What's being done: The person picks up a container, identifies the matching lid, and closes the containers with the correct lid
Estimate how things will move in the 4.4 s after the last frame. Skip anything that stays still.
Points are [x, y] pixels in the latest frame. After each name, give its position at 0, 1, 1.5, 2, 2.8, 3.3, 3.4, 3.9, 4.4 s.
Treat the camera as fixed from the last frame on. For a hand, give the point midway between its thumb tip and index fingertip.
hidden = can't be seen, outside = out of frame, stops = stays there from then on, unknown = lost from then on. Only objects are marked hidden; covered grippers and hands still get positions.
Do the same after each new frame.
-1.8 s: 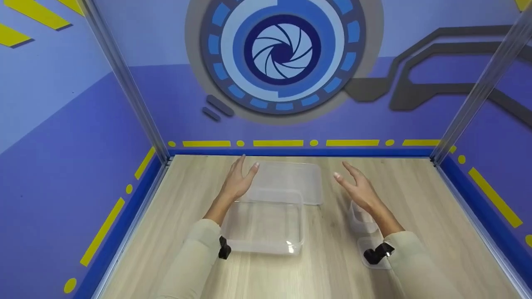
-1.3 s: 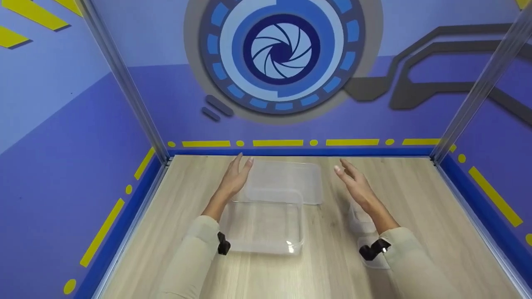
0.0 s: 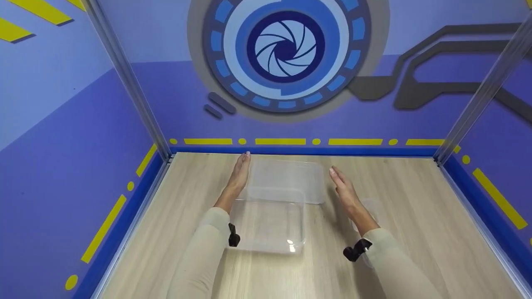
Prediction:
large clear rectangular lid: [286, 182] [286, 182] [286, 181] [287, 182] [286, 176] [287, 163] stops
left hand: [250, 156] [256, 162] [259, 167] [260, 170] [251, 162] [248, 153] stops
right hand: [335, 172] [328, 180] [324, 185] [324, 188] [325, 183] [328, 172] [329, 171] [330, 167] [332, 164]

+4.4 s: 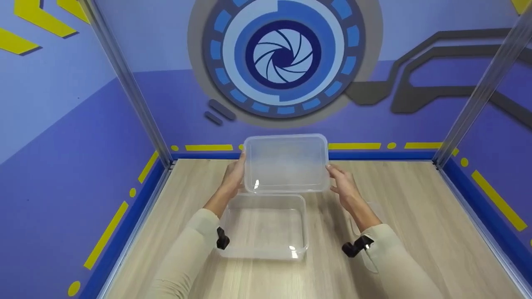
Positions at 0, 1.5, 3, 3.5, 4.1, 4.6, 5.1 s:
large clear rectangular lid: [286, 163] [281, 158] [278, 163] [276, 164] [273, 165] [271, 168] [276, 176]
left hand: [250, 159] [240, 157] [234, 160] [229, 163] [228, 166] [225, 170] [231, 177]

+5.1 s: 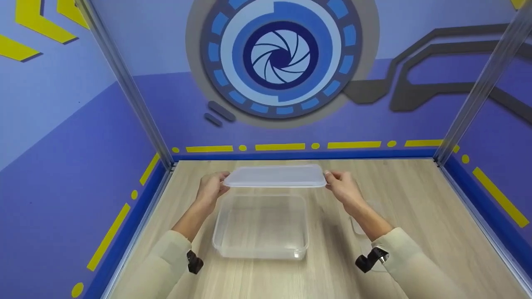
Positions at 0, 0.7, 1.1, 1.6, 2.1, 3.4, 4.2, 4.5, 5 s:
large clear rectangular lid: [275, 176] [277, 188] [272, 192] [268, 200] [266, 205] [262, 217] stops
left hand: [231, 178] [235, 186] [231, 189] [227, 194] [225, 200] [222, 212] [221, 218] stops
right hand: [327, 176] [326, 186] [321, 189] [316, 198] [313, 203] [310, 215] [309, 219] stops

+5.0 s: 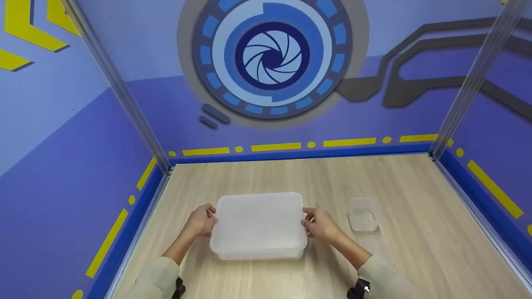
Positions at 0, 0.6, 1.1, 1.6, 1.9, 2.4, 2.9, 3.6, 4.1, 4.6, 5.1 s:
left hand: [220, 219] [218, 218] [219, 217] [237, 203] [255, 194] [270, 190] [285, 190] [308, 201] [321, 205] [340, 220] [356, 240]
right hand: [305, 218] [305, 218] [306, 218] [310, 207] [313, 202] [318, 199] [329, 203] [344, 210] [353, 218] [361, 226] [368, 238]

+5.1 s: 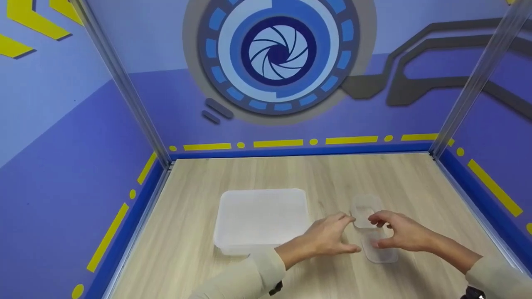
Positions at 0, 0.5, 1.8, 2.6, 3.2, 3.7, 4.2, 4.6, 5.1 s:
small clear square lid: [380, 247] [380, 247] [378, 247] [377, 247] [372, 246] [366, 239] [359, 228] [352, 219] [349, 215]
left hand: [360, 235] [367, 247] [373, 251] [371, 251] [364, 247] [359, 241] [353, 229] [345, 220] [342, 216]
right hand: [372, 234] [378, 241] [385, 250] [385, 250] [379, 248] [375, 242] [369, 232] [361, 223] [357, 217]

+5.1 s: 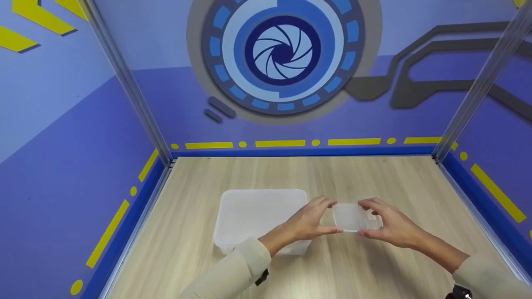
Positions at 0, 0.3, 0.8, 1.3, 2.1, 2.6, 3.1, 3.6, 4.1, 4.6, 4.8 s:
small clear square lid: [350, 217] [349, 217] [346, 216] [345, 216] [341, 212] [340, 210] [340, 210] [340, 210] [341, 206] stops
left hand: [343, 218] [341, 219] [339, 216] [337, 216] [331, 212] [329, 213] [328, 212] [328, 208] [333, 203] [338, 208] [338, 209]
right hand: [359, 220] [358, 220] [356, 220] [357, 218] [356, 215] [355, 212] [356, 210] [356, 209] [357, 205] stops

